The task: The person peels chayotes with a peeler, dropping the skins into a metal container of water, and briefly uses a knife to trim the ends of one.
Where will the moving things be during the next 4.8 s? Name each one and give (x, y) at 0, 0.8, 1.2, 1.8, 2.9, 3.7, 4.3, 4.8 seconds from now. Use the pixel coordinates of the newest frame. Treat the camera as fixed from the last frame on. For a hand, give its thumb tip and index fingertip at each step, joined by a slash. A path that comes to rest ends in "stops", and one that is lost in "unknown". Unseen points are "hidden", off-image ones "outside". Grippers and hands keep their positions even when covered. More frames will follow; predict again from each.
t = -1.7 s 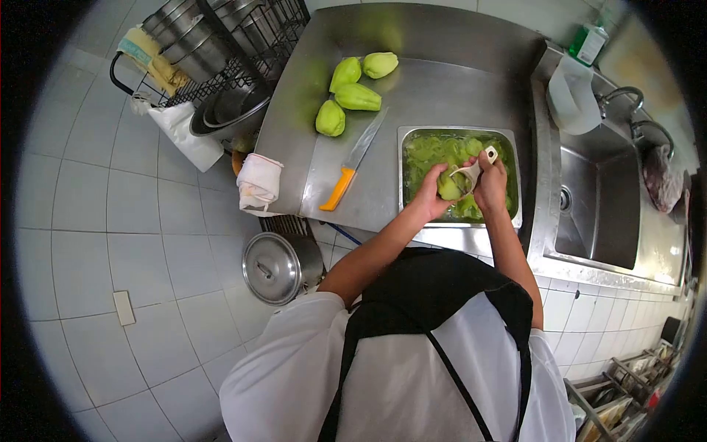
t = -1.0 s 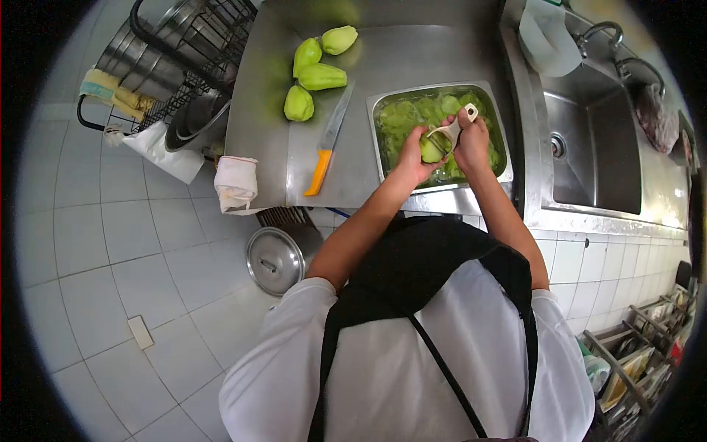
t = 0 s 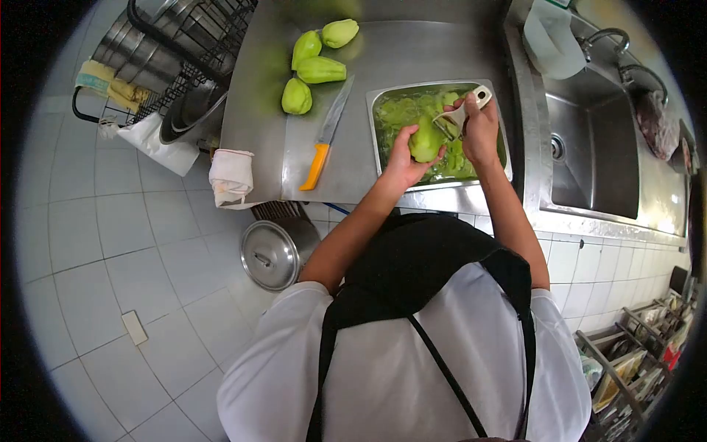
green chayote: (426, 140) (435, 156) (420, 138) (426, 142) (433, 153) (423, 139) (431, 138) (436, 151)
white Y-shaped peeler: (462, 113) (465, 104) (477, 89) (452, 126) (455, 114) (478, 91) (452, 116) (458, 111)
left hand: (415, 124)/(429, 125) (424, 144)/(440, 144) (407, 126)/(423, 126) (413, 123)/(429, 123) (425, 132)/(436, 132) (408, 124)/(426, 124) (416, 116)/(433, 116) (423, 131)/(437, 131)
right hand: (470, 93)/(469, 95) (461, 97)/(467, 97) (470, 84)/(477, 83) (457, 105)/(458, 106) (456, 93)/(456, 97) (476, 83)/(480, 76) (458, 87)/(458, 90) (460, 87)/(465, 89)

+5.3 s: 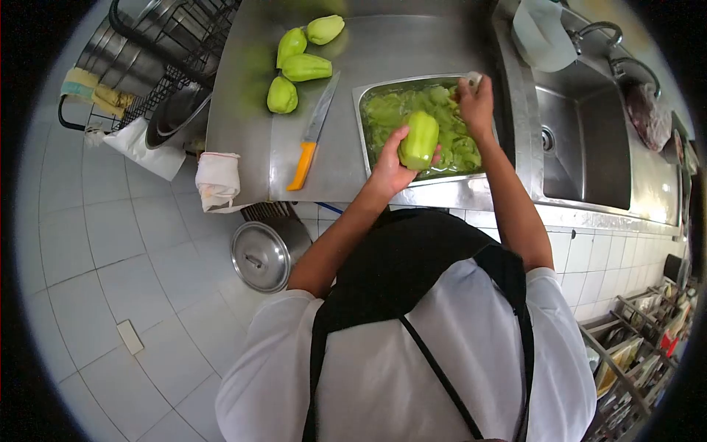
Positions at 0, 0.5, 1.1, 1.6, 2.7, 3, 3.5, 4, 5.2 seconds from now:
white Y-shaped peeler: (470, 86) (451, 115) (442, 122) (446, 124) (447, 109) (442, 120) (443, 122) (443, 124) (451, 111)
right hand: (460, 80)/(467, 78) (465, 88)/(456, 94) (457, 95)/(449, 99) (456, 96)/(449, 102) (461, 81)/(454, 85) (456, 91)/(450, 96) (455, 93)/(449, 98) (451, 93)/(448, 99) (461, 84)/(461, 91)

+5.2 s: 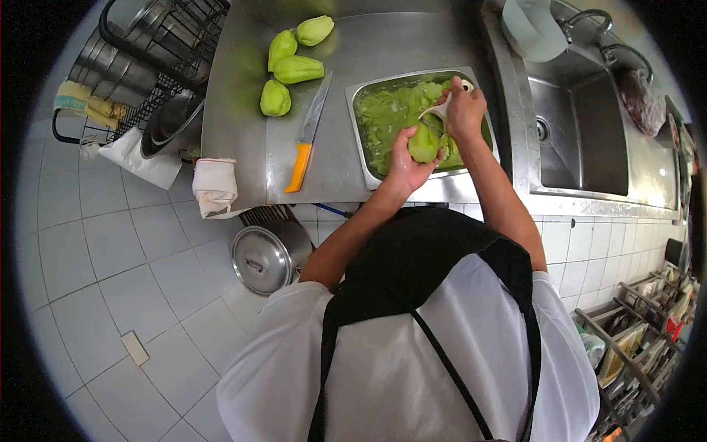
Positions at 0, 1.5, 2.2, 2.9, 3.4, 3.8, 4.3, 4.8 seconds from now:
green chayote: (424, 143) (417, 135) (417, 138) (423, 143) (428, 149) (427, 146) (411, 140) (410, 130)
white Y-shaped peeler: (445, 105) (446, 104) (449, 118) (442, 123) (448, 114) (446, 100) (462, 81) (439, 113)
left hand: (409, 125)/(422, 124) (408, 114)/(423, 110) (407, 116)/(428, 116) (409, 120)/(430, 121) (416, 125)/(435, 125) (417, 134)/(434, 132) (399, 129)/(416, 126) (393, 111)/(418, 104)
right hand: (454, 77)/(454, 85) (447, 93)/(446, 89) (448, 103)/(451, 97) (439, 107)/(443, 100) (448, 98)/(451, 94) (443, 87)/(451, 84) (448, 81)/(475, 66) (440, 95)/(451, 88)

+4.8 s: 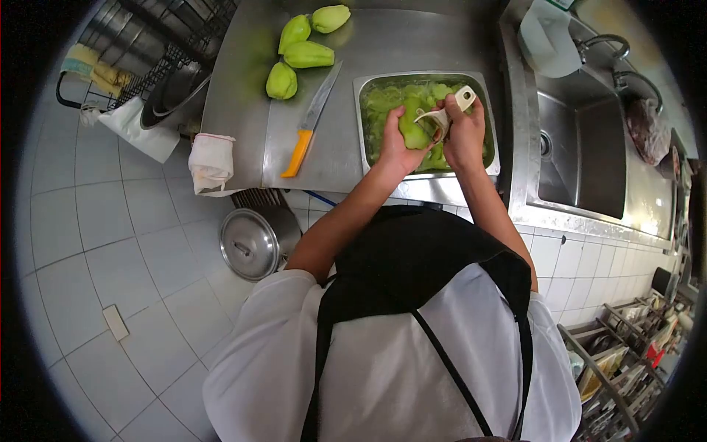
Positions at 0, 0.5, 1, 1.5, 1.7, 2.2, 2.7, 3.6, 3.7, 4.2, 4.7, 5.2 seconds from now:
green chayote: (415, 127) (418, 128) (429, 144) (410, 133) (411, 133) (423, 142) (420, 143) (424, 144) (420, 143) (424, 148) (426, 139) (427, 136)
white Y-shaped peeler: (446, 114) (445, 115) (468, 102) (469, 102) (448, 116) (448, 115) (447, 103) (450, 99) (445, 98) (451, 90) (458, 97) (446, 105)
left hand: (401, 106)/(426, 103) (403, 108)/(427, 106) (415, 125)/(438, 125) (404, 118)/(416, 121) (400, 113)/(418, 115) (412, 121)/(433, 123) (409, 130)/(426, 129) (432, 144)/(431, 131) (430, 142)/(430, 129) (432, 154)/(430, 131) (436, 152)/(421, 124) (435, 152)/(415, 122)
right hand: (449, 96)/(460, 90) (450, 98)/(457, 93) (465, 91)/(482, 88) (461, 96)/(468, 95) (452, 100)/(452, 101) (451, 100)/(451, 102) (449, 91)/(453, 93) (451, 87)/(453, 87) (446, 84)/(449, 84) (450, 81)/(457, 78) (459, 81)/(461, 81) (447, 89)/(449, 90)

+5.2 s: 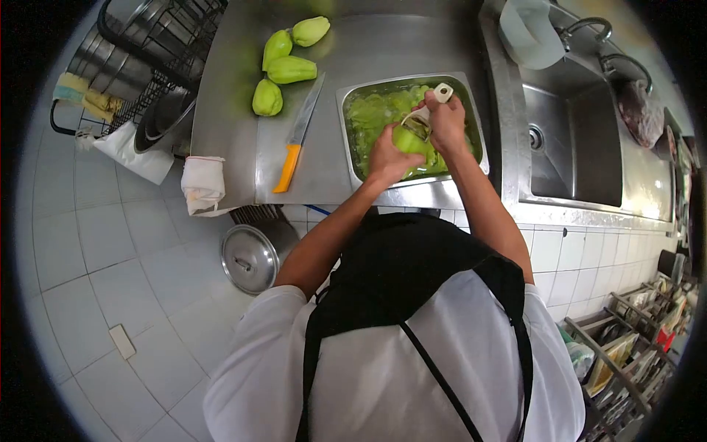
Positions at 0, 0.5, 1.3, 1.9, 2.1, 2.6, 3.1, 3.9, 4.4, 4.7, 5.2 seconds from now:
left hand: (420, 158)/(398, 128) (417, 152)/(406, 132) (383, 112)/(409, 115) (393, 114)/(416, 119) (397, 118)/(420, 122) (399, 122)/(422, 123) (389, 124)/(411, 125) (412, 142)/(411, 127) (406, 145)/(410, 127) (405, 140)/(410, 126) (404, 142)/(407, 121)
right hand: (427, 93)/(430, 93) (434, 104)/(441, 99) (427, 105)/(429, 102) (428, 102)/(429, 104) (431, 102)/(432, 104) (436, 91)/(435, 94) (430, 90)/(425, 94) (427, 89)/(424, 92) (423, 86)/(420, 89) (422, 82)/(421, 84) (424, 76)/(424, 78)

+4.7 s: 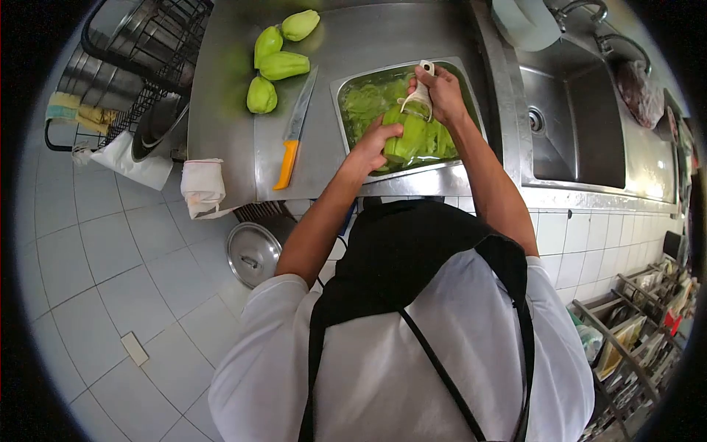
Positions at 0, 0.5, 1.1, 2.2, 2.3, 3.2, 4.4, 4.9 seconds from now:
green chayote: (404, 133) (402, 129) (393, 122) (403, 129) (404, 130) (398, 126) (387, 134) (392, 116)
white Y-shaped peeler: (421, 90) (419, 83) (454, 76) (423, 100) (425, 98) (433, 83) (469, 163) (444, 195)
left hand: (402, 129)/(407, 114) (401, 131)/(404, 110) (384, 109)/(394, 107) (387, 105)/(406, 105) (389, 107)/(406, 106) (398, 115)/(402, 107) (373, 115)/(384, 114) (408, 116)/(379, 100)
right hand: (416, 69)/(415, 71) (418, 63)/(418, 65) (459, 58)/(463, 60) (426, 77)/(425, 81) (428, 75)/(427, 79) (438, 61)/(436, 62) (471, 174)/(473, 156) (452, 201)/(446, 188)

